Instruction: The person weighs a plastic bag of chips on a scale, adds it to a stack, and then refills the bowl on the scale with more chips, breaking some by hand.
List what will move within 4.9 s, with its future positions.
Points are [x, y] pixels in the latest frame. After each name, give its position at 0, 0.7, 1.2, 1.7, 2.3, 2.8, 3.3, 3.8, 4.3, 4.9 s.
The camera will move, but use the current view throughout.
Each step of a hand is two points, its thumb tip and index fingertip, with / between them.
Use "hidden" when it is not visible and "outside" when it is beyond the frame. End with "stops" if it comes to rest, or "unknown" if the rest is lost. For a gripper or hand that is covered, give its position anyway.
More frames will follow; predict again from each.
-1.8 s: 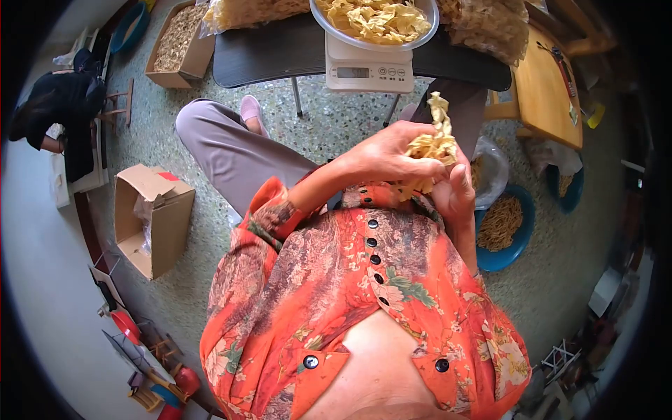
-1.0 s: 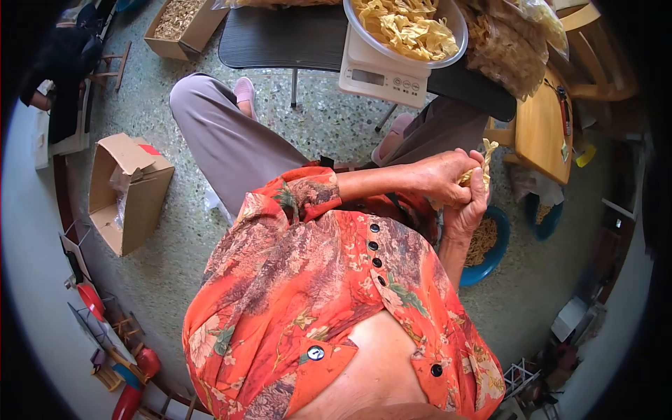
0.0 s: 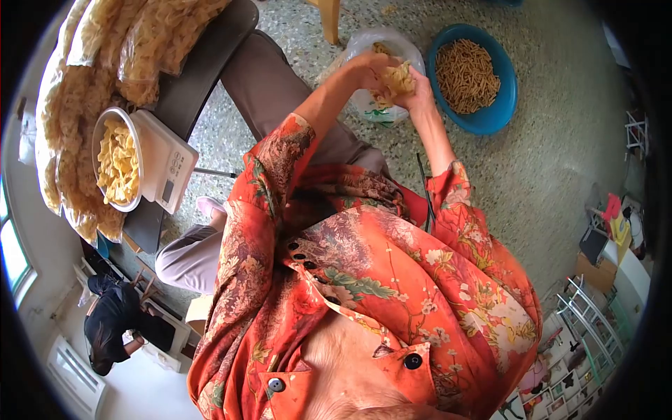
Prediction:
left hand: [399, 82]/[400, 67] [405, 91]/[407, 89] outside outside outside outside outside outside outside outside

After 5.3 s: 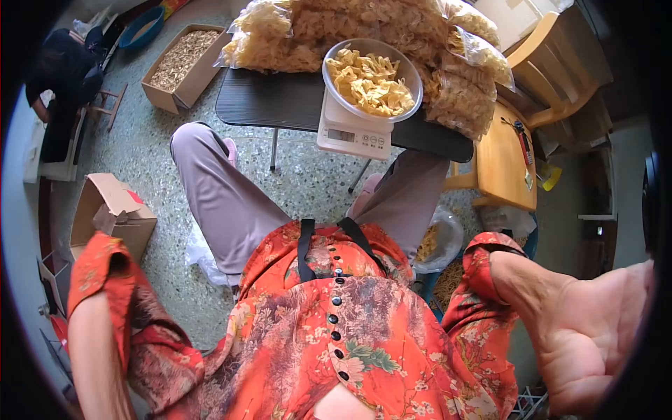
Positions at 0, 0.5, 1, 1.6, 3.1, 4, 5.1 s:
small clear plastic bag: hidden hidden hidden hidden hidden [196, 283] [322, 198]

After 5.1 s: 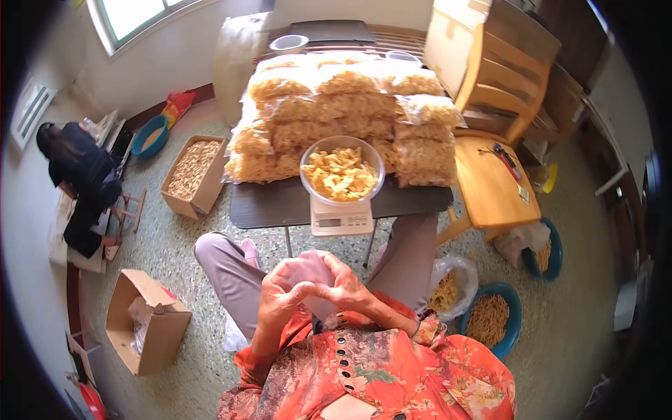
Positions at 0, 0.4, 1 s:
small clear plastic bag: [313, 281] [309, 279] [283, 272]
left hand: [309, 279]/[309, 274] [287, 265]/[292, 262] [283, 266]/[281, 268]
right hand: [305, 289]/[306, 254] [328, 269]/[324, 259] [303, 285]/[298, 254]

